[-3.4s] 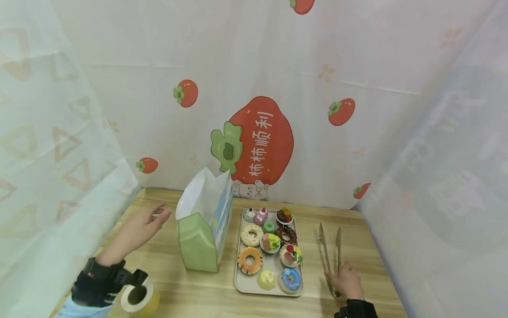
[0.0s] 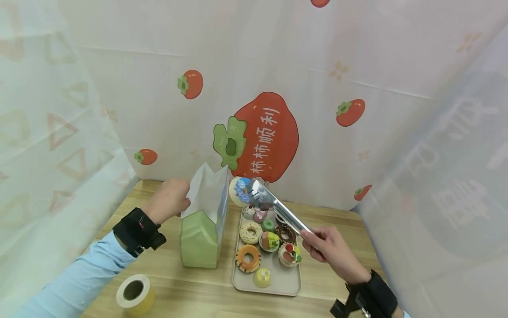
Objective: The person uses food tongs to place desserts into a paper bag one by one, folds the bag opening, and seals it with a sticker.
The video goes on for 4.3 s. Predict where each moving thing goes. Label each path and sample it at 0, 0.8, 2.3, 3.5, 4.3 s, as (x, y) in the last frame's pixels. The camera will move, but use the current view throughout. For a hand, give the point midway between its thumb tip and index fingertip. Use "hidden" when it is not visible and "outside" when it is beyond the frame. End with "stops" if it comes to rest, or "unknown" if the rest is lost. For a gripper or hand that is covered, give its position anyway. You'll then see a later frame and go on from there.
metal food tongs: (282, 210) (251, 195) (206, 210) (229, 195) (317, 254)
blue frosted donut: (242, 191) (208, 184) hidden hidden hidden
left hand: (179, 201) (182, 204) (191, 203) (179, 202) (180, 201)
right hand: (300, 242) (267, 217) (212, 208) (242, 202) (330, 272)

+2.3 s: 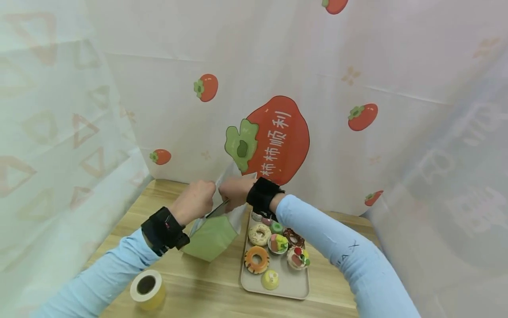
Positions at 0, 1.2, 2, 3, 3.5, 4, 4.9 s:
metal food tongs: (218, 209) (241, 195) (327, 257) (327, 277) (324, 279) (327, 284) (327, 257)
white cupcake with red berry topping: (298, 258) (298, 258) (298, 258) (298, 258) (298, 258) (302, 259) (303, 225)
left hand: (204, 201) (193, 201) stops
right hand: (225, 207) (254, 202) (340, 275) (339, 297) (332, 295) (336, 306) (339, 284)

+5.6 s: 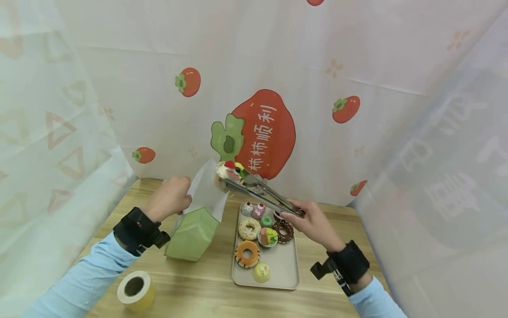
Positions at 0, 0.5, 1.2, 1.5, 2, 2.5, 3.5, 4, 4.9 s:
metal food tongs: (264, 194) (239, 191) (210, 202) (207, 207) (213, 206) (220, 204) (293, 215) (300, 271) (291, 279)
white cupcake with red berry topping: (231, 173) (208, 188) (201, 205) hidden hidden hidden hidden hidden hidden
right hand: (278, 214) (251, 198) (219, 197) (215, 203) (213, 204) (233, 204) (307, 233) (310, 288) (300, 297)

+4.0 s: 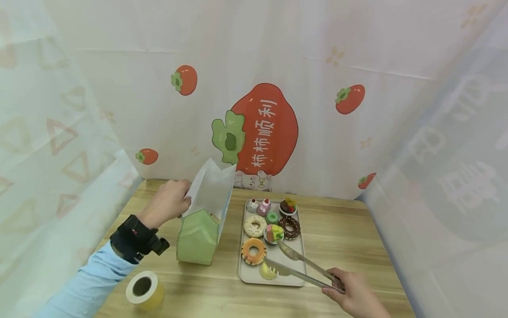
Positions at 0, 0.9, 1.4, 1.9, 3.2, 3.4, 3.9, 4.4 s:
metal food tongs: (306, 269) (297, 277) (300, 281) hidden (236, 194) (222, 199) (217, 205) (220, 208)
small yellow cake: (268, 270) (268, 270) (269, 271) hidden (214, 201) (213, 206) hidden hidden
right hand: (317, 287) (307, 297) (313, 302) unknown

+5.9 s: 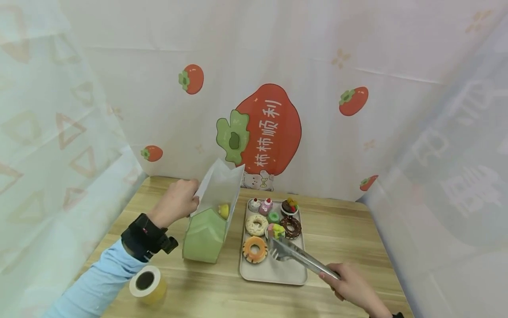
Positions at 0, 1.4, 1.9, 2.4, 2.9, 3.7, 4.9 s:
metal food tongs: (302, 258) (282, 270) (295, 278) (308, 257) (297, 201) (254, 182) (212, 202)
orange striped donut: (255, 249) (255, 249) (261, 251) (268, 226) (252, 176) (216, 185) hidden
right hand: (318, 281) (289, 295) (306, 305) (321, 288) (312, 230) (266, 187) (221, 196)

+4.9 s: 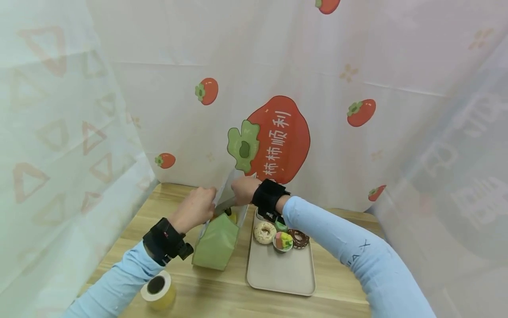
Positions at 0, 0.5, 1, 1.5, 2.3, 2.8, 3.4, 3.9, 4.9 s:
metal food tongs: (225, 207) (223, 209) (252, 191) (285, 202) (310, 266) (303, 268) (300, 267) (303, 271) (318, 248)
cupcake with pink, yellow and green topping: (283, 241) (283, 241) (283, 241) (283, 241) (283, 241) (283, 241) (283, 241) (286, 240) (286, 209)
right hand: (233, 201) (235, 199) (263, 198) (304, 222) (319, 288) (313, 289) (306, 286) (311, 293) (330, 276)

